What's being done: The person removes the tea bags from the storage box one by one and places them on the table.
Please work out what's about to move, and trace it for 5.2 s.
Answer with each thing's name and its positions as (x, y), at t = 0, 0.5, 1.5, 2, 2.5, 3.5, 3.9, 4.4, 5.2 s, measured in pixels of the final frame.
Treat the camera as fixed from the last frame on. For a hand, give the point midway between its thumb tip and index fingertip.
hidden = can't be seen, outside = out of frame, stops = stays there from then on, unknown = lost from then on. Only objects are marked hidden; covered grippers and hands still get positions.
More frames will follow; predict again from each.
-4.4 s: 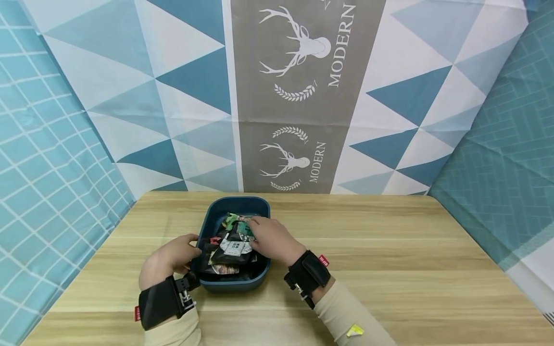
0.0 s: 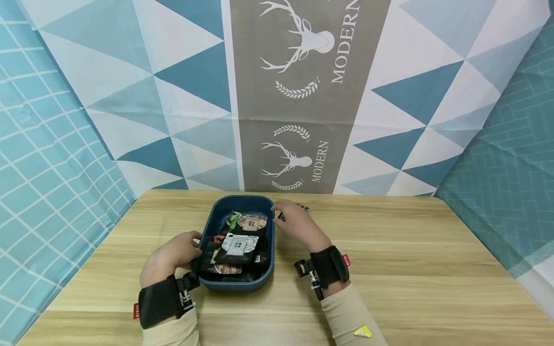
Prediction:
white and black tea bag: (237, 248) (237, 248) (229, 248) (229, 249) (230, 243) (268, 215) (302, 206) (319, 207) (320, 217)
right hand: (267, 216) (243, 235) (226, 257) (228, 253) (229, 253) (268, 214) (298, 207) (317, 207) (322, 222)

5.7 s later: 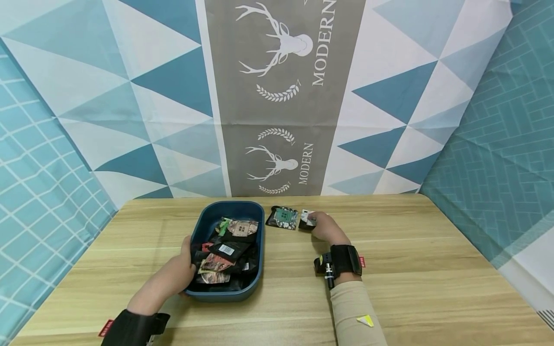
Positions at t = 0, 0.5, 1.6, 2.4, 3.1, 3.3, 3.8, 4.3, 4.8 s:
grey and black tea bag: (229, 250) (229, 250) (229, 250) (225, 251) (223, 249) (222, 247) (222, 242) (219, 246) (223, 239)
right hand: (308, 226) (300, 220) (235, 226) (216, 255) (222, 257) (225, 260) (230, 255) (222, 245) (224, 228)

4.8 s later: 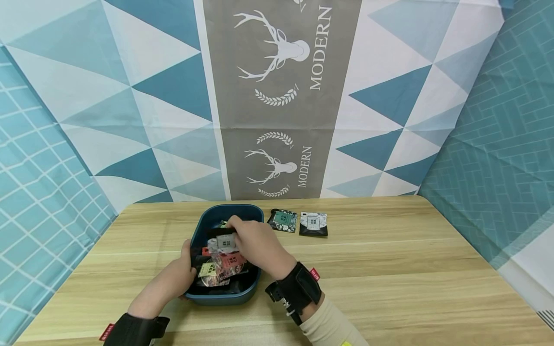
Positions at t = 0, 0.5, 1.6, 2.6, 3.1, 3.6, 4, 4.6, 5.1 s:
grey and black tea bag: (222, 241) (263, 210) (283, 241) (283, 256) stops
right hand: (224, 230) (265, 202) (279, 227) (280, 244) (280, 246) (271, 239) (251, 236) (213, 275) (214, 279)

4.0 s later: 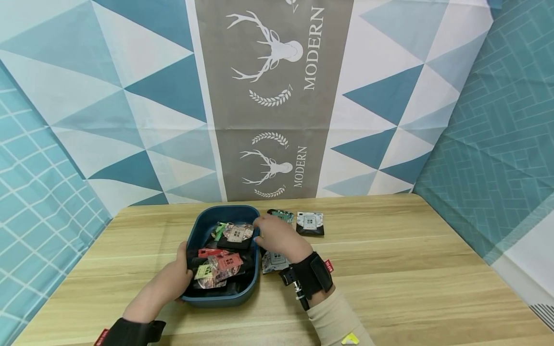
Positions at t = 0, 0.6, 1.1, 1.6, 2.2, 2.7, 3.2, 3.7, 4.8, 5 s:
pink-red and black tea bag: (229, 264) (229, 264) (219, 269) (218, 269) (215, 263) (218, 250) (257, 221) (283, 208) (342, 212) (341, 213)
right hand: (247, 237) (209, 276) (211, 280) (208, 280) (210, 272) (216, 252) (255, 220) (282, 210) (345, 213) (343, 216)

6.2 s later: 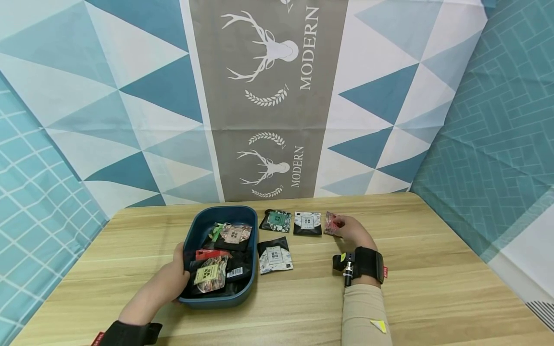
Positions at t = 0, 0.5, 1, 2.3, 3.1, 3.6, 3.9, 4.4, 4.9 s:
yellow and black tea bag: (209, 273) (209, 273) (209, 273) (205, 276) (209, 269) (214, 260) (233, 247) (282, 225) (341, 212)
right hand: (330, 227) (314, 218) (284, 215) (200, 286) (204, 270) (209, 259) (225, 248) (278, 227) (343, 216)

